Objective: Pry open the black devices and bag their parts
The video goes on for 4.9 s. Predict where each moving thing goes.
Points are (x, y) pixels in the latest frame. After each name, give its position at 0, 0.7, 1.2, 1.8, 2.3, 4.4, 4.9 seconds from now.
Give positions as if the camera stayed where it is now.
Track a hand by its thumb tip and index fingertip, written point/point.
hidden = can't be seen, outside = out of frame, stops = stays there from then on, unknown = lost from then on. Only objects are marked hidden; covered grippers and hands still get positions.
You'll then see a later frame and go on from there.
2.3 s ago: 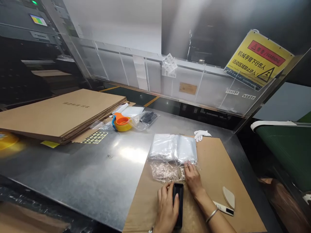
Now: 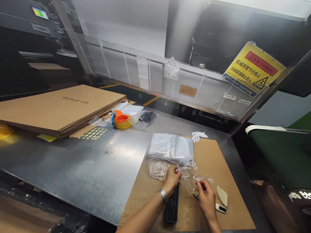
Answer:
black plastic device casing: (172, 203) (172, 203) (172, 203) (172, 203) (185, 223) hidden (165, 221)
small clear plastic bag: (192, 179) (193, 184) (174, 209) (171, 197) (168, 195) hidden (165, 201)
left hand: (178, 165)/(179, 165) (156, 164)/(158, 163) (177, 198)/(173, 211) (162, 196)/(167, 190) (158, 202)/(161, 200) unknown
right hand: (199, 184)/(197, 184) (195, 188)/(193, 190) (177, 207)/(177, 211) (180, 203)/(178, 197) (195, 229)/outside (153, 169)/(155, 165) (171, 183)/(169, 182)

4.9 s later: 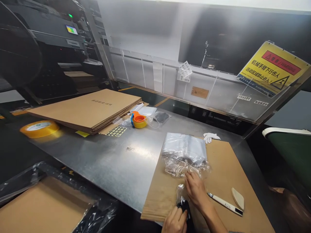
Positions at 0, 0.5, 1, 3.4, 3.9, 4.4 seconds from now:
black plastic device casing: (185, 212) (191, 228) (200, 218) hidden hidden hidden
black plastic device casing: hidden hidden hidden outside outside (191, 205)
small clear plastic bag: (181, 195) (185, 200) (188, 203) hidden hidden hidden
left hand: (180, 217)/(187, 213) (185, 216)/(190, 212) (188, 217)/(193, 209) unknown
right hand: (187, 180)/(185, 178) outside (203, 224)/(197, 227) outside outside outside/(210, 203)

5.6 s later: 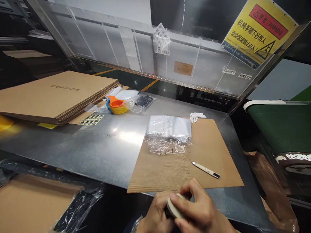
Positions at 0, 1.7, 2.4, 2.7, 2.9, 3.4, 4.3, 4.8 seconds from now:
black plastic device casing: (168, 210) hidden (169, 190) (162, 191) (168, 190) (175, 197) (177, 209) (163, 198)
beige wedge-shaped pad: (176, 206) (177, 185) (165, 217) (189, 194) (206, 162) stops
right hand: (183, 222)/(172, 200) (178, 194)/(177, 176) (170, 221)/(166, 203) (192, 198)/(189, 188) (204, 166)/(205, 160) (180, 192)/(178, 186) (185, 195)/(188, 198) (200, 171)/(196, 169)

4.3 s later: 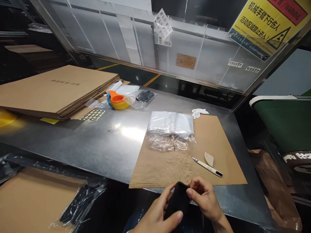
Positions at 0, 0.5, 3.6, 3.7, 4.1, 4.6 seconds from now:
black plastic device casing: (178, 204) (162, 193) (135, 182) (136, 182) (140, 181) (147, 183)
white utility knife: (207, 167) (209, 171) hidden hidden (167, 195) (167, 198)
left hand: (181, 209)/(182, 183) (161, 172)/(174, 182) (115, 186)/(123, 166) (115, 186)/(124, 166) (122, 177)/(133, 162) (135, 170)/(147, 159)
right hand: (187, 192)/(191, 195) (202, 168)/(198, 166) unknown

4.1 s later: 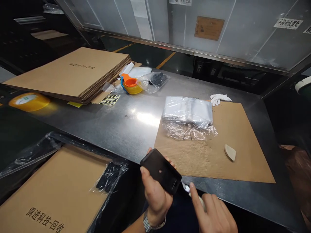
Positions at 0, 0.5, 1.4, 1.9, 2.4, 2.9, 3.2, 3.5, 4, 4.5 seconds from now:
black plastic device casing: (161, 172) (168, 174) (171, 175) (174, 176) (176, 175) (190, 188) (191, 190) (194, 204) (194, 207) (186, 192)
white utility knife: (196, 197) (196, 202) (199, 201) (199, 202) (197, 224) (192, 203) (193, 201) (206, 181) (214, 173) (205, 191)
left hand: (143, 166)/(152, 151) (155, 159)/(165, 148) (159, 158)/(169, 149) (163, 158)/(172, 150) (165, 157)/(179, 155) (186, 165)/(199, 184) (187, 166)/(200, 183) (191, 173)/(205, 193) (191, 175)/(206, 202) (181, 169)/(192, 177)
right hand: (199, 200)/(191, 185) (200, 207)/(194, 189) (203, 206)/(196, 192) (203, 206)/(198, 196) (194, 215)/(189, 230) (183, 209)/(194, 209) (184, 214)/(195, 209) (196, 186)/(201, 186) (204, 173)/(207, 184) (192, 197)/(193, 185)

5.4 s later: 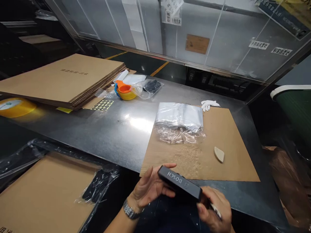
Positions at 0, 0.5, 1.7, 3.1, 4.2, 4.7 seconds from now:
black plastic device casing: (180, 183) (177, 197) (178, 199) (180, 202) (182, 208) (182, 207)
white utility knife: (215, 210) (195, 191) (194, 186) (193, 184) (201, 195) (206, 192)
left hand: (161, 168)/(177, 166) (174, 190)/(173, 169) (177, 198)/(174, 175) (180, 200)/(181, 179) (182, 210)/(184, 185) (183, 208)/(183, 183)
right hand: (197, 204)/(195, 193) (197, 195)/(190, 194) (196, 189)/(190, 187) (194, 186)/(189, 194) (187, 196)/(188, 202) (194, 191)/(197, 196)

